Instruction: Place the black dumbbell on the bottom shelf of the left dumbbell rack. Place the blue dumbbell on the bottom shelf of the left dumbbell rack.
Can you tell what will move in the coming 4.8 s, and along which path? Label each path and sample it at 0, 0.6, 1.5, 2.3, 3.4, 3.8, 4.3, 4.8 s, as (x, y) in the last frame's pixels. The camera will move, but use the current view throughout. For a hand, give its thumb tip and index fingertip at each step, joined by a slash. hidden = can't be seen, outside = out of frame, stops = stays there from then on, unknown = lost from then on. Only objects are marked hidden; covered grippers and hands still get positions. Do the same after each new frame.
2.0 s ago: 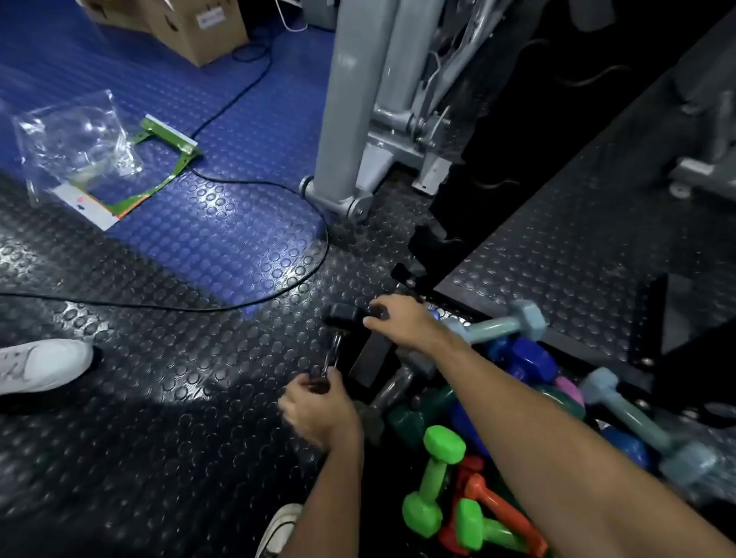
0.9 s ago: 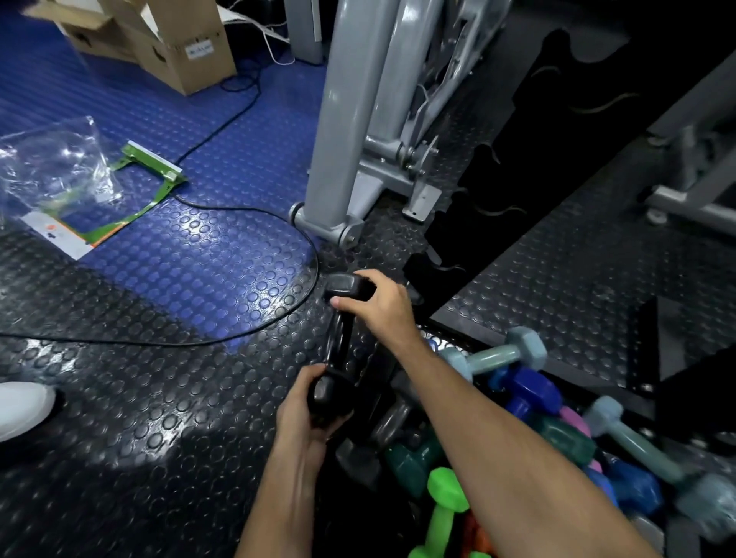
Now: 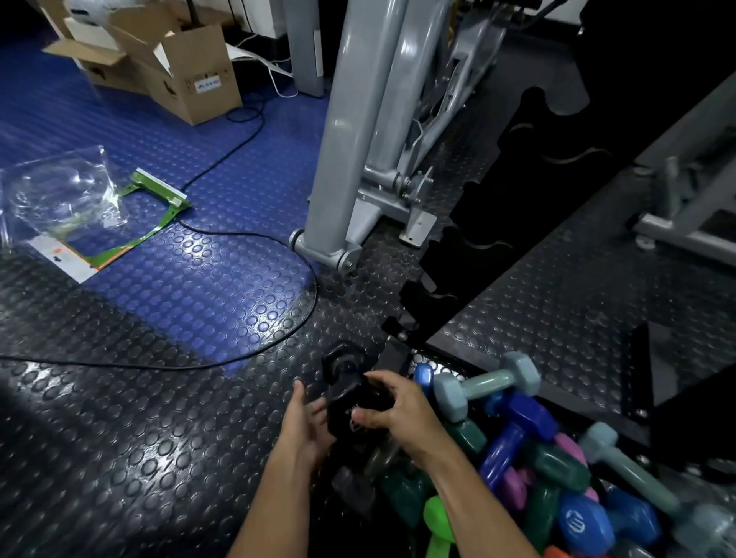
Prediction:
black dumbbell: (348, 388) (370, 316) (399, 295) (402, 317) (401, 333) stops
left hand: (305, 378)/(340, 411) (351, 271)/(364, 290) (394, 246)/(397, 262) (404, 249)/(414, 278) (509, 452)/(504, 461) (525, 492)/(531, 506) (491, 478)/(498, 471) (473, 493)/(483, 489)
right hand: (351, 420)/(359, 383) (358, 382)/(381, 340) (390, 336)/(419, 327) (414, 324)/(403, 338) (550, 419)/(565, 437) (526, 470)/(549, 453) (512, 400)/(530, 420) (507, 427)/(525, 419)

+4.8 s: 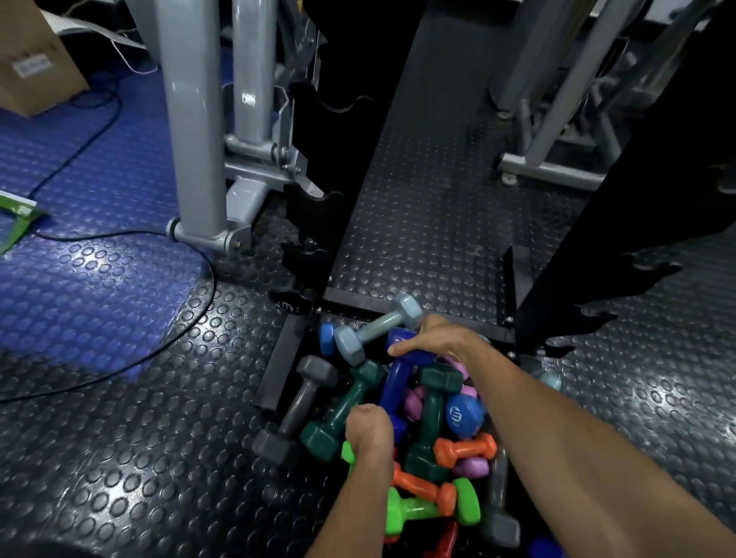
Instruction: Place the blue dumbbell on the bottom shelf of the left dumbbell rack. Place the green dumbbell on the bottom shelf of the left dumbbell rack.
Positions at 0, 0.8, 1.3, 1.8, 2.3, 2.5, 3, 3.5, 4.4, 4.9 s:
dark royal blue dumbbell: (397, 383) (387, 375) (317, 322) (274, 276) (251, 206) (271, 201) (285, 208) (295, 234) (292, 254) (292, 254)
left hand: (376, 418)/(385, 412) (372, 381)/(388, 405) (270, 277)/(295, 289) (214, 233)/(255, 261) (215, 150)/(249, 185) (237, 142)/(275, 187) (261, 141)/(286, 188) (261, 163)/(291, 205) (287, 283)/(290, 274) (331, 394)/(334, 393)
right hand: (387, 356)/(409, 346) (375, 377)/(394, 329) (331, 378)/(353, 306) (278, 313)/(298, 304) (233, 245)/(268, 250) (261, 232)/(285, 243) (282, 237)/(282, 250) (323, 262)/(290, 270) (346, 288)/(346, 299) (407, 357)/(419, 356)

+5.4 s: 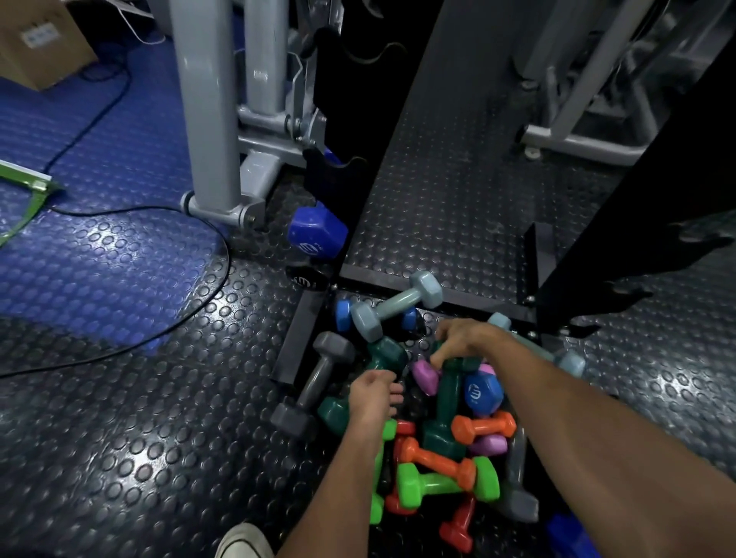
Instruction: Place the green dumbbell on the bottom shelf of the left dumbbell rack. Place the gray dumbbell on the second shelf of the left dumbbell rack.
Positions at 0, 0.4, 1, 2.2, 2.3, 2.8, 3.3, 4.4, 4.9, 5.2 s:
dark green dumbbell: (449, 398) (446, 404) (419, 319) (293, 76) (295, 73) (323, 145) (328, 155) (321, 159) stops
gray dumbbell: (314, 384) (314, 384) (314, 384) (314, 384) (314, 384) (314, 384) (314, 384) (316, 378) (291, 411) (276, 404)
left hand: (388, 379)/(394, 378) (418, 386)/(430, 404) (375, 328)/(420, 346) (254, 0)/(302, 88) outside/(306, 83) (287, 22)/(343, 104) (269, 104)/(314, 130) (282, 382)/(294, 384) unknown
right hand: (438, 370)/(440, 346) (433, 398)/(430, 353) (423, 335)/(460, 290) (297, 118)/(293, 155) (308, 106)/(297, 150) (359, 165)/(319, 174) (370, 181)/(345, 200) (320, 360)/(326, 338) (288, 398)/(292, 355) (280, 415)/(293, 366)

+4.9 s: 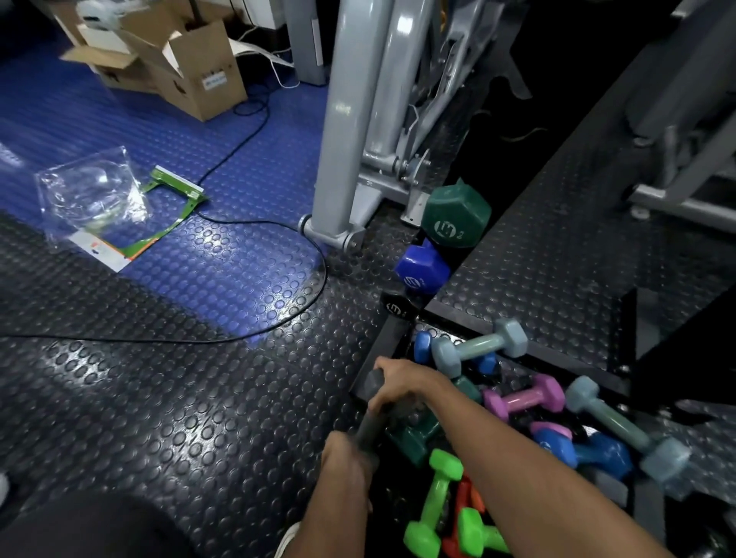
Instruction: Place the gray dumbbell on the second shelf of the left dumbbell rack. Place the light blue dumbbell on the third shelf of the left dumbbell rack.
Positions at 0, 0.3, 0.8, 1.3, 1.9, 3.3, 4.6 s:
gray dumbbell: (370, 426) (364, 417) (357, 246) (486, 41) (496, 69) (502, 136) (502, 136)
pale gray-blue dumbbell: (480, 346) (480, 346) (480, 346) (480, 346) (480, 346) (480, 346) (461, 359)
right hand: (371, 413)/(376, 374) (369, 427)/(382, 385) (362, 270)/(401, 265) (499, 75)/(474, 123) (499, 50)/(479, 96) (547, 264)/(522, 288) (480, 362)/(491, 335)

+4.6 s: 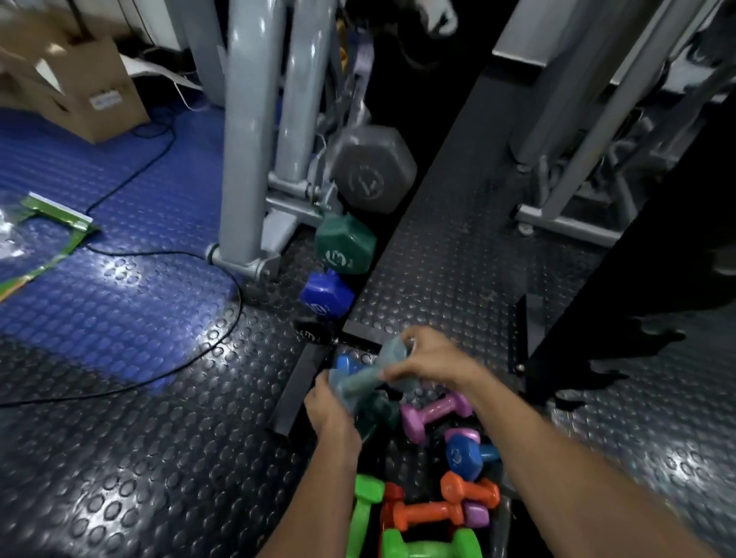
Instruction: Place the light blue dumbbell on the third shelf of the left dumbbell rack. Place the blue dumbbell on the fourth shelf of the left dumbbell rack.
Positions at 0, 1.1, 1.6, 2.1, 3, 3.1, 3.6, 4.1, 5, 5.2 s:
pale gray-blue dumbbell: (368, 377) outside outside (425, 24) (414, 44) stops
small medium-blue dumbbell: (348, 366) (348, 366) (348, 366) (348, 366) (348, 366) (348, 366) (365, 366) (367, 364) (359, 348) (359, 354)
left hand: (332, 368)/(337, 372) outside outside outside (337, 339)/(346, 343) (343, 351)/(355, 364) (338, 366)/(341, 380) (341, 388)/(347, 402) (349, 378)/(354, 393) (349, 364)/(352, 374)
right hand: (382, 380)/(395, 351) outside/(337, 30) outside/(397, 22) (480, 33)/(422, 78) (410, 341)/(409, 355) (405, 354)/(406, 369) (390, 365)/(405, 376) (391, 378)/(400, 357) (378, 355)/(395, 361) (369, 360)/(392, 359)

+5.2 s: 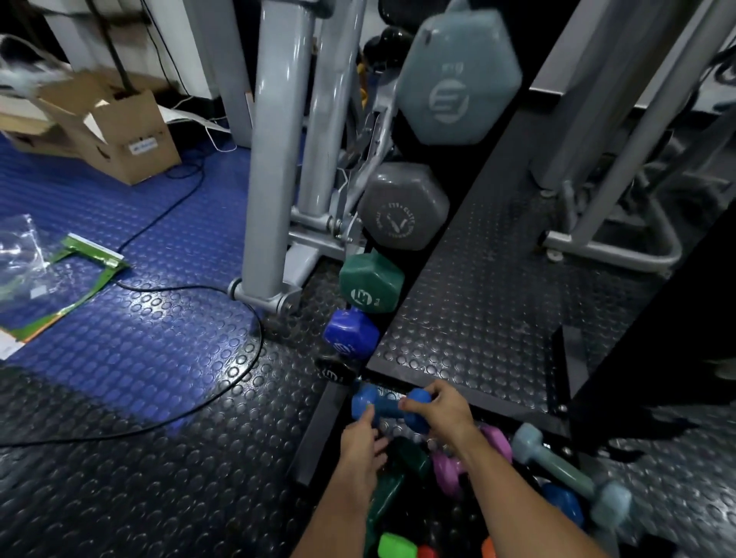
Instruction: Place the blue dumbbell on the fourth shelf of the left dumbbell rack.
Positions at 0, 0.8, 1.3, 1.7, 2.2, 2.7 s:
small medium-blue dumbbell: (391, 407) (303, 283) outside outside outside outside
left hand: (375, 409)/(378, 419) (302, 277)/(315, 287) outside outside outside outside
right hand: (397, 405)/(422, 403) (345, 331)/(394, 258) outside outside outside outside

